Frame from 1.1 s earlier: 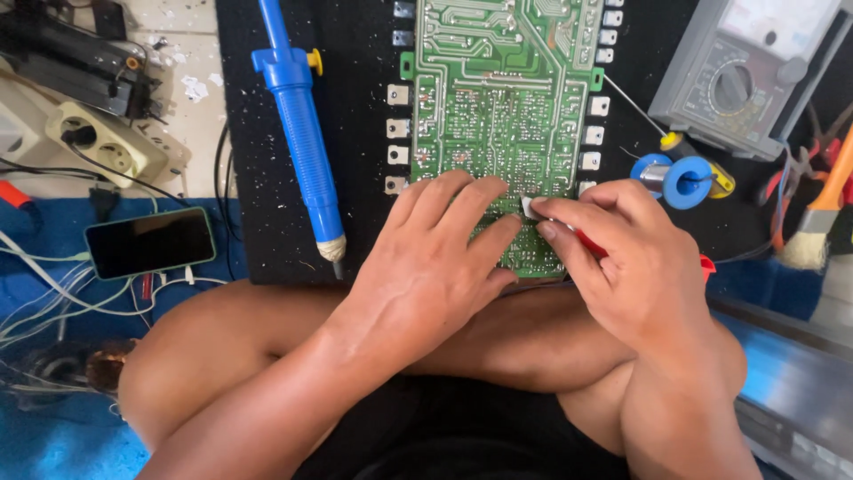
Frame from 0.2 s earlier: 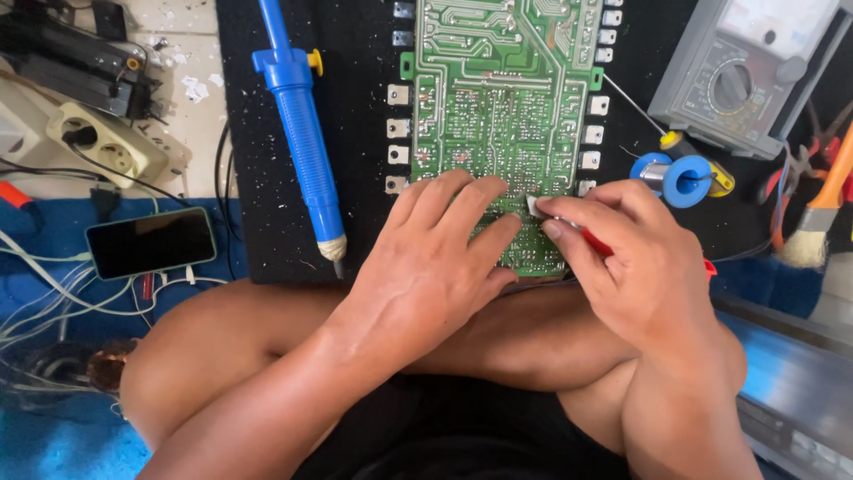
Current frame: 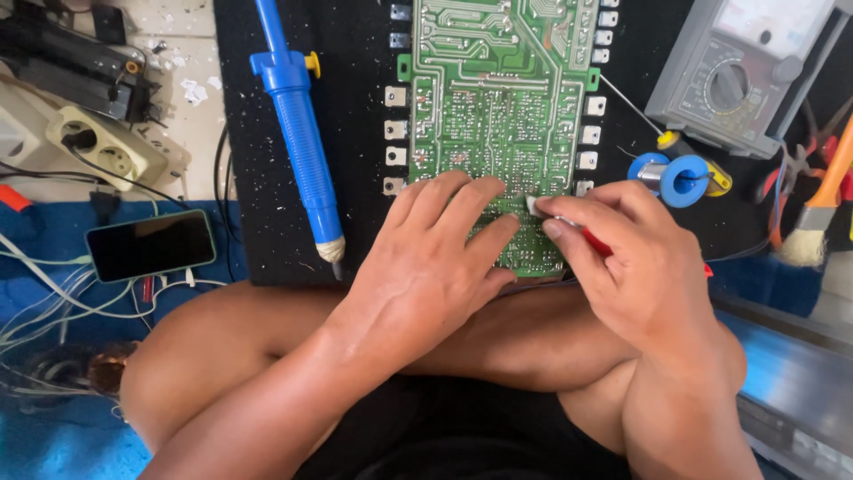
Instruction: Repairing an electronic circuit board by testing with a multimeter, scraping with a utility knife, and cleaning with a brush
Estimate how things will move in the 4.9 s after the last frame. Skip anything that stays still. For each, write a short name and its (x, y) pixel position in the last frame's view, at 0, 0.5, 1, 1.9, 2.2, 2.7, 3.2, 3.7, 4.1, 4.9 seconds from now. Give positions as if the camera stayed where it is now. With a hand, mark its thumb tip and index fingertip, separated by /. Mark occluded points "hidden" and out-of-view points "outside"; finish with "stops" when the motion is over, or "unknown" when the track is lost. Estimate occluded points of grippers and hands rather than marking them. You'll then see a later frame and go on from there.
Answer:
red utility knife: (594, 241) (593, 230) (592, 242) (615, 286) (562, 262) (485, 200) (510, 197) (499, 203) (485, 193) (504, 194)
red-handled long-nose pliers: (794, 164) (794, 164) (794, 164) (794, 164) (794, 164) (788, 119) (800, 115) (804, 111) (805, 121) outside
left hand: (502, 275)/(508, 222) (493, 280)/(509, 215) (498, 281)/(509, 214) (582, 328)/(570, 229) (556, 265)/(578, 219) (496, 192)/(517, 159) (511, 215)/(536, 168) (501, 219)/(527, 176) (486, 201)/(513, 178) (504, 199)/(537, 161)
right hand: (554, 233)/(544, 209) (587, 212)/(590, 193) (586, 206)/(593, 194) (631, 223)/(647, 213) (606, 207)/(623, 190) (780, 155)/(776, 158) (819, 129)/(833, 131) (759, 121)/(765, 134) (773, 141)/(805, 127) outside

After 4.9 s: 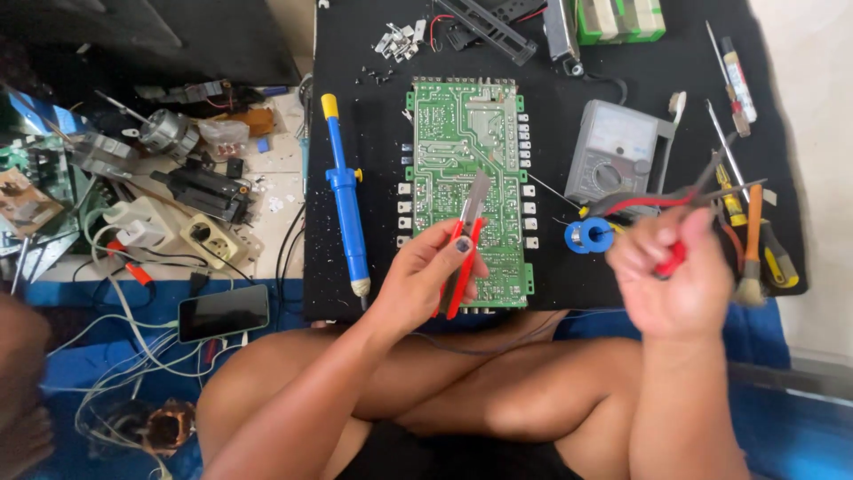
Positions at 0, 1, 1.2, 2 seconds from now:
red utility knife: (464, 245) (486, 258) stops
red-handled long-nose pliers: (677, 213) (530, 231) stops
left hand: (462, 245)/(482, 228) (482, 256)/(498, 238) (484, 257)/(500, 239) (486, 261)/(504, 247)
right hand: (708, 214)/(672, 243) (533, 241)/(517, 261) (531, 239)/(521, 266) (542, 235)/(532, 271)

